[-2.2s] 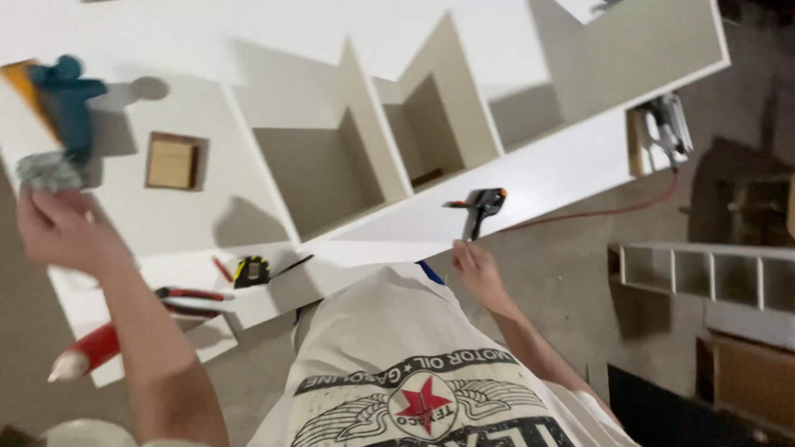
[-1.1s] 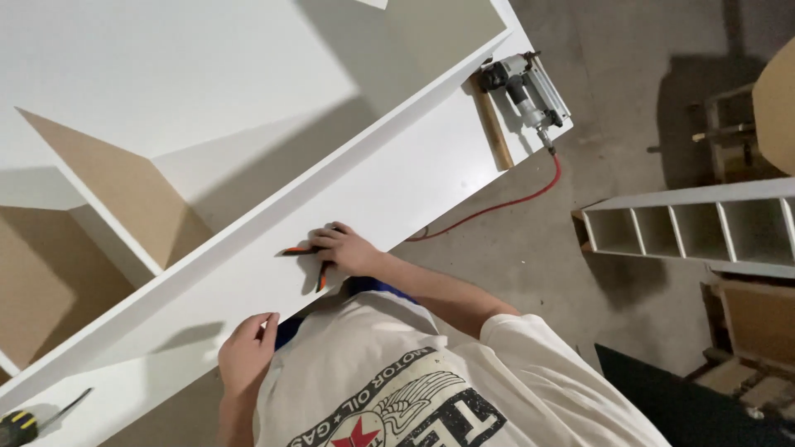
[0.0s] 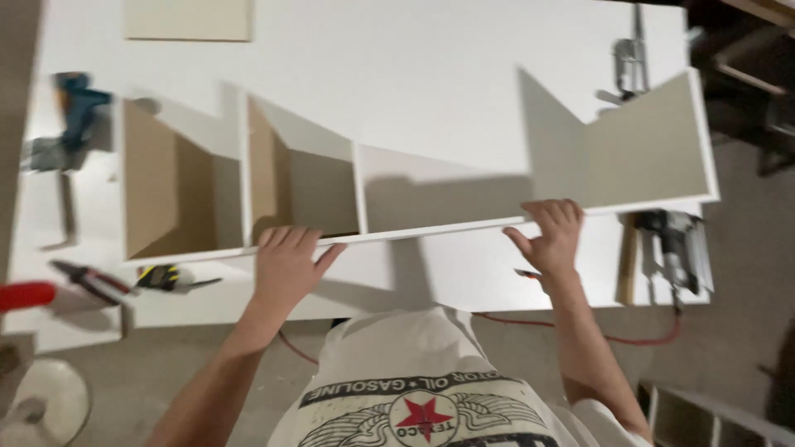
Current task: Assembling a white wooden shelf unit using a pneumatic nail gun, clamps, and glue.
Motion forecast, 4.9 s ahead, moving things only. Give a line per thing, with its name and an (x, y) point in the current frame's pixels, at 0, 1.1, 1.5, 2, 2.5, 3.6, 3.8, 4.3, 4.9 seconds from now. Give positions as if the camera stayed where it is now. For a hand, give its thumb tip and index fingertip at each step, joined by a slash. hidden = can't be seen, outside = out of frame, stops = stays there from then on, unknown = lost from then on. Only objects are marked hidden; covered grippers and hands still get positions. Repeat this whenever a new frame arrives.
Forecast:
white wooden shelf unit: (416, 192) (417, 158) (410, 101) (409, 45) (398, 42) stops
small white rectangular board: (324, 234) (324, 234) (324, 234) (324, 234) (324, 234) (317, 228) (309, 188) (299, 135) (286, 165)
left hand: (343, 247)/(320, 235) (330, 144)/(304, 139) outside/(274, 29) outside outside (297, 239)/(289, 233) (290, 199)/(286, 197) (289, 151)/(274, 143) (263, 187)/(258, 173)
right hand: (502, 232)/(523, 207) (515, 134)/(535, 127) outside/(550, 17) outside outside (360, 232)/(360, 224) (348, 196)/(351, 195) (331, 151)/(333, 162) (303, 194)/(306, 163)

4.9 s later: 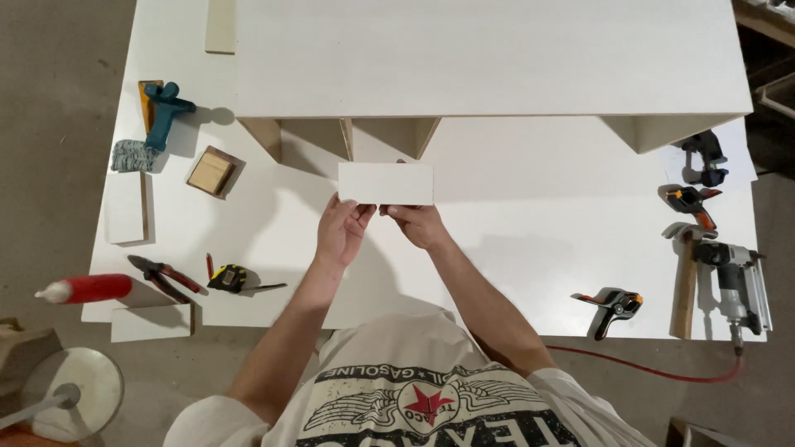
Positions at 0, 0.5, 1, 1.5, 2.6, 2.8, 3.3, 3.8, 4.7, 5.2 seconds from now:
gray striped rag: (133, 156) (133, 156) (133, 156) (133, 156) (134, 159) (258, 187) (345, 206) (360, 240) (359, 204) (364, 202)
small white rectangular board: (385, 184) (378, 217) (386, 215) (400, 218) (372, 189) (347, 202) (366, 220) (386, 218) (412, 225) (398, 230)
left hand: (355, 202)/(351, 189) (342, 231)/(343, 212) (359, 252)/(354, 233) (303, 247)/(303, 254) (129, 164)/(123, 158) (249, 198)/(241, 182) (338, 223)/(348, 206) (347, 238)/(361, 221) (348, 221)/(362, 208) (361, 223)/(375, 216)
right hand: (390, 211)/(395, 181) (375, 253)/(383, 198) (394, 246)/(393, 181) (418, 238)/(404, 190) (381, 224)/(384, 182) (362, 239)/(362, 194) (384, 246)/(375, 216) (400, 246)/(392, 214) (416, 259)/(416, 219) (408, 257)/(405, 224)

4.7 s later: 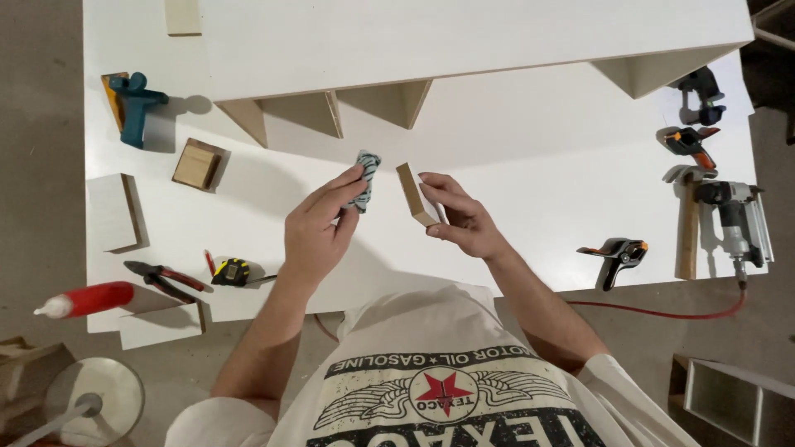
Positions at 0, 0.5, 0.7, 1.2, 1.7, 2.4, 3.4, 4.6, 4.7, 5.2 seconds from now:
gray striped rag: (363, 180) (369, 177) (392, 203) (377, 194) (374, 202) (369, 218) (405, 229) (152, 192) (150, 198) (150, 198)
small white rectangular board: (420, 196) (406, 204) (417, 185) (409, 198) (411, 201) (444, 194) (466, 189) (433, 189) (417, 176) (384, 152)
left hand: (353, 200)/(366, 184) (367, 200)/(381, 191) (381, 218)/(393, 212) (379, 219)/(387, 207) (379, 230)/(389, 219) (356, 236)/(365, 219) (390, 227)/(396, 212) (175, 202)/(144, 205) (224, 205)/(205, 205) (377, 189)/(366, 158)
right hand: (427, 232)/(422, 190) (418, 231)/(412, 197) (424, 220)/(424, 184) (419, 230)/(415, 200) (421, 230)/(417, 200) (446, 214)/(451, 167) (453, 214)/(484, 152) (432, 202)/(447, 162) (420, 193)/(430, 151) (394, 170)/(397, 131)

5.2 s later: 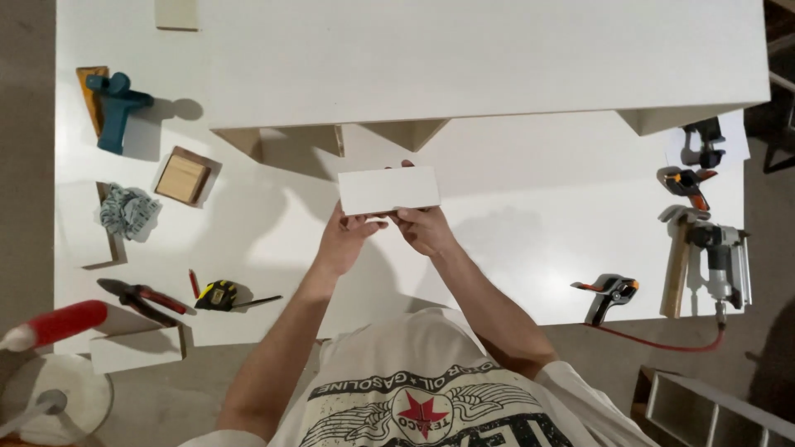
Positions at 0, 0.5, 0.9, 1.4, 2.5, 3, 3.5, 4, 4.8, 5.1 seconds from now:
small white rectangular board: (389, 190) (388, 152) (385, 142) (386, 157) (391, 123) stops
left hand: (379, 227)/(369, 193) (377, 173)/(368, 178) (381, 152)/(374, 156) (366, 174)/(362, 177) (373, 126)/(368, 126) (372, 124)/(369, 124) stops
right hand: (398, 212)/(404, 168) (398, 172)/(400, 171) (396, 155)/(400, 164) (389, 174)/(399, 183) (405, 125)/(403, 119) (400, 125)/(400, 110) (401, 125)/(399, 113) (399, 124)/(397, 114) (399, 123)/(398, 122) (400, 125)/(395, 124)

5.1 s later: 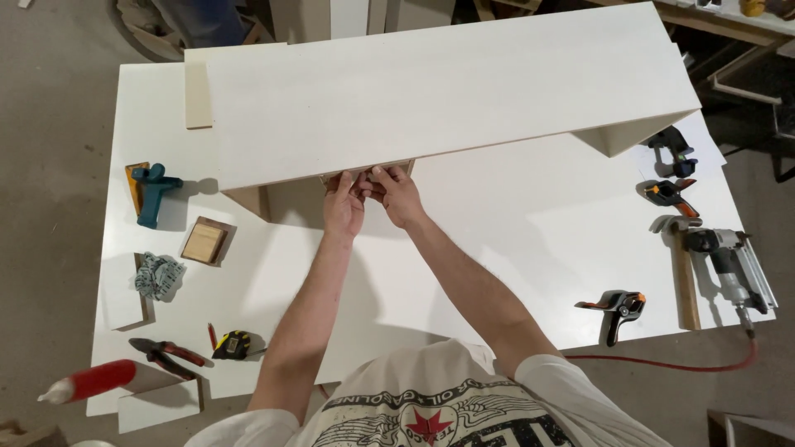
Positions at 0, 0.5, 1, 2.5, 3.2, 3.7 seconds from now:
black and orange spring clamp: (617, 309) (617, 309) (540, 263) (371, 194) stops
pneumatic nail gun: (725, 262) (725, 262) (725, 262) (725, 262) (725, 262) (740, 253)
left hand: (348, 167)/(349, 171) (330, 164)/(340, 174) (333, 164)/(342, 171) (331, 168)/(339, 167) (408, 296)/(417, 294) (452, 288)/(442, 276)
right hand: (375, 167)/(373, 168) (561, 279)/(581, 285) (527, 290)/(565, 277) (403, 200)/(397, 210) (640, 272)/(636, 271) (728, 277)/(731, 281)

